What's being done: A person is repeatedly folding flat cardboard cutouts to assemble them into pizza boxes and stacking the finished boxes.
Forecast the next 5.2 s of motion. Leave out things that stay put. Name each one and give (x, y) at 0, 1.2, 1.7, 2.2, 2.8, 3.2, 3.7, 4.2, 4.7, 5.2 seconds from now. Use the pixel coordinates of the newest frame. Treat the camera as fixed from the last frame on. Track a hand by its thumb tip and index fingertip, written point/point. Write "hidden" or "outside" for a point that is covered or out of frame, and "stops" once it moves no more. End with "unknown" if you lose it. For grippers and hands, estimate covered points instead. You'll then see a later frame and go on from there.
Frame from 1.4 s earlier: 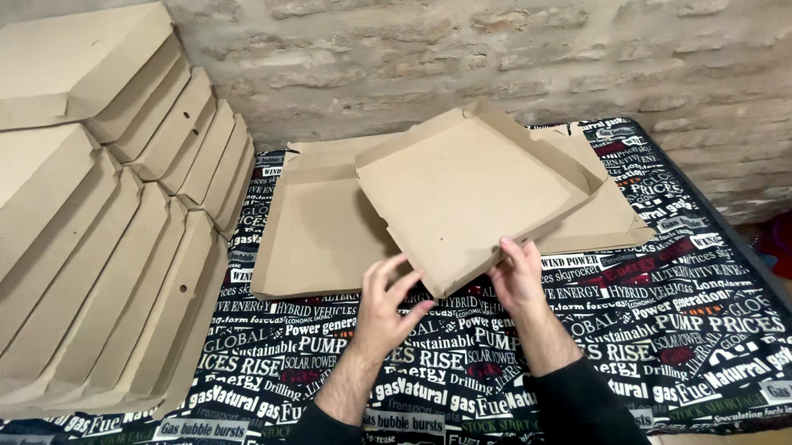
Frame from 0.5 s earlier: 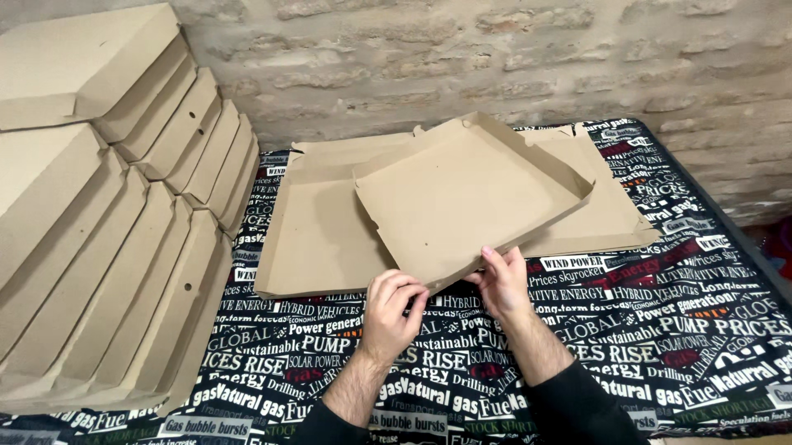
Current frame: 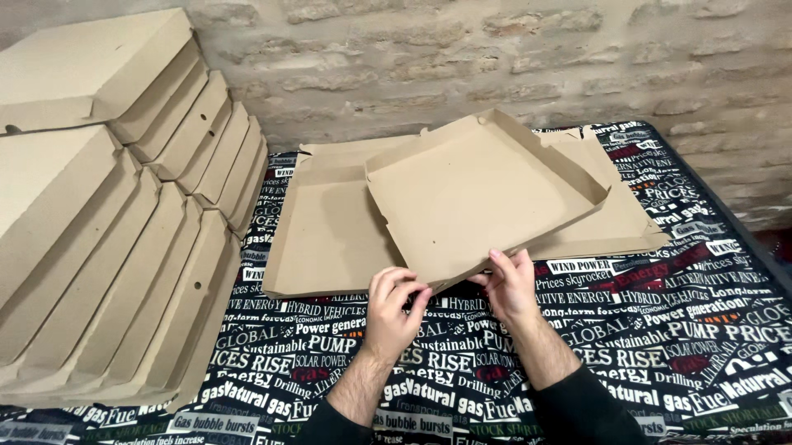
cardboard pizza box lid: (480, 198) (457, 233) (468, 205) (471, 201) (532, 167) (500, 109) (440, 94) (413, 118) (330, 176) (332, 204)
left hand: (430, 290)/(425, 289) (323, 260)/(346, 246) (442, 306)/(431, 296) (438, 300)/(430, 303) (302, 297)/(273, 270) (306, 295)/(276, 267) (308, 296)/(278, 267) (307, 295)/(278, 268) (307, 299)/(283, 269) (305, 297)/(274, 266)
right hand: (490, 251)/(497, 240) (550, 232)/(533, 237) (514, 243)/(509, 232) (510, 244)/(506, 232) (575, 210)/(577, 205) (517, 142)/(531, 122) (464, 117)/(469, 98) (434, 140)/(443, 107) (338, 181)/(338, 156) (341, 241)/(333, 215)

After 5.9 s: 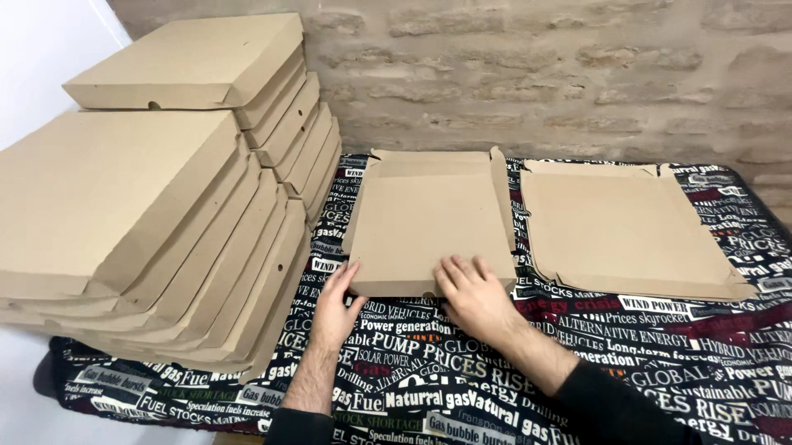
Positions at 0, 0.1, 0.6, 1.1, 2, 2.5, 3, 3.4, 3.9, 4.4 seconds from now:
cardboard pizza box lid: (429, 231) (427, 229) (432, 229) (433, 230) (444, 243) (451, 268) (464, 286) (470, 248) (403, 227) outside
left hand: (364, 300)/(356, 262) (364, 302)/(357, 262) (365, 298)/(353, 259) (355, 283)/(356, 262) (351, 290)/(342, 272) (362, 281)/(363, 281) (377, 259)/(376, 259) (418, 291)/(410, 283) (307, 268)/(289, 239) outside
right hand: (447, 303)/(432, 269) (467, 298)/(467, 256) (507, 296)/(513, 265) (507, 274)/(510, 270) (524, 268)/(519, 268) (524, 275)/(527, 279) (532, 268)/(533, 274) (538, 256)/(541, 267) (552, 255)/(540, 281) (515, 262)/(518, 281)

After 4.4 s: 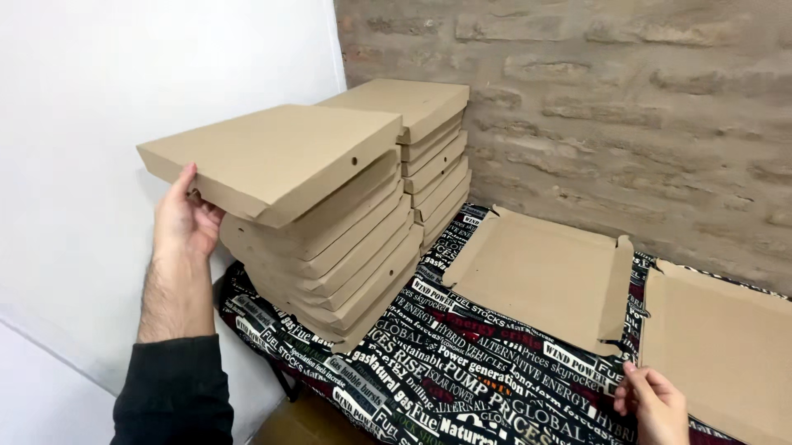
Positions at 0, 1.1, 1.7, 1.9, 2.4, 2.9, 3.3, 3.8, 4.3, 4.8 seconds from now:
cardboard pizza box lid: (278, 155) (326, 155) stops
cardboard pizza box base: (544, 274) (544, 274) (544, 274) (546, 265) (562, 274) (611, 335) (570, 329) (600, 332) (625, 322) (618, 318)
left hand: (197, 165)/(199, 165) (423, 230)/(411, 223) (567, 344)/(564, 315) (566, 323)/(562, 316) (564, 309)/(556, 308) (542, 373)/(531, 349) (500, 333)/(449, 272) (491, 338)/(480, 310) (527, 355)/(510, 342) (511, 335)/(509, 336)
right hand: (626, 362)/(625, 384) (596, 374)/(603, 395) (592, 389)/(598, 402) (588, 388)/(594, 400) (639, 371)/(683, 354) (640, 388)/(634, 351) (664, 386)/(672, 364) (723, 339)/(719, 368) (742, 392)/(781, 369) (711, 377)/(751, 373)

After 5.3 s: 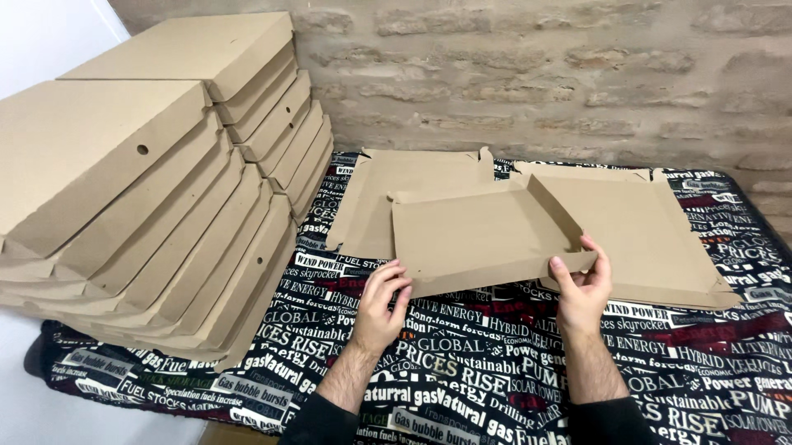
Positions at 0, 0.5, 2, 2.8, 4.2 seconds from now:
cardboard pizza box base: (483, 235) (478, 235) (484, 242) (481, 243) (503, 242)
left hand: (410, 286)/(409, 279) (421, 295)/(406, 271) (377, 273)/(344, 251) (430, 312)/(421, 286) (421, 309)/(403, 267)
right hand: (558, 258)/(588, 240) (552, 262)/(579, 243) (533, 265)/(538, 258) (492, 279)/(482, 263) (493, 278)/(478, 267)

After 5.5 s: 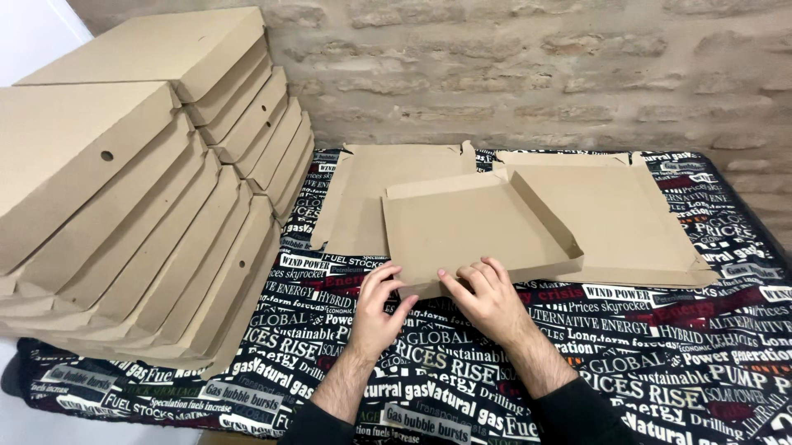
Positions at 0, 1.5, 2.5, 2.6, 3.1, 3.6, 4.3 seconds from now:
cardboard pizza box base: (476, 231) (424, 249) (393, 259) (392, 257) (397, 255) (394, 251) (388, 241)
cardboard pizza box lid: (606, 215) (606, 215) (606, 215) (606, 215) (606, 215) (593, 203) (650, 243)
left hand: (419, 296)/(407, 285) (450, 330)/(443, 313) (438, 329)/(416, 325) (439, 329)/(417, 325) (437, 325)/(416, 325) (436, 324)/(413, 328) (499, 301)/(496, 287)
right hand: (454, 286)/(444, 276) (508, 253)/(502, 242) (472, 275)/(475, 282) (498, 263)/(501, 263) (544, 278)/(563, 262) (579, 279)/(575, 266) (574, 293)/(585, 283)

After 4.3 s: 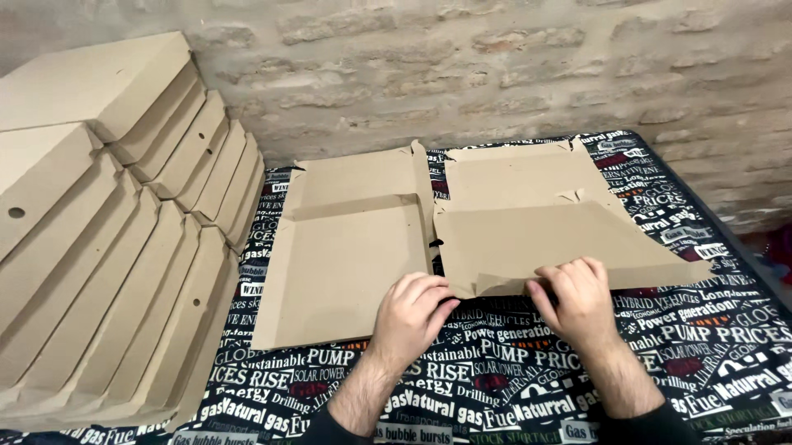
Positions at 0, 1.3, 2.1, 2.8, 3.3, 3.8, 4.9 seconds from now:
cardboard pizza box lid: (551, 245) (560, 252) (471, 248) (461, 210) (462, 213) (456, 209) (455, 239)
left hand: (458, 301)/(453, 288) (485, 299)/(480, 280) (358, 288)/(350, 284) (420, 303)/(416, 284) (414, 304)/(408, 293) (418, 306)/(416, 301) (352, 302)/(358, 297)
right hand: (528, 282)/(537, 271) (524, 295)/(528, 290) (586, 213)/(540, 228) (499, 251)/(502, 245) (499, 248)/(505, 253) (489, 251)/(495, 251) (557, 234)/(513, 232)

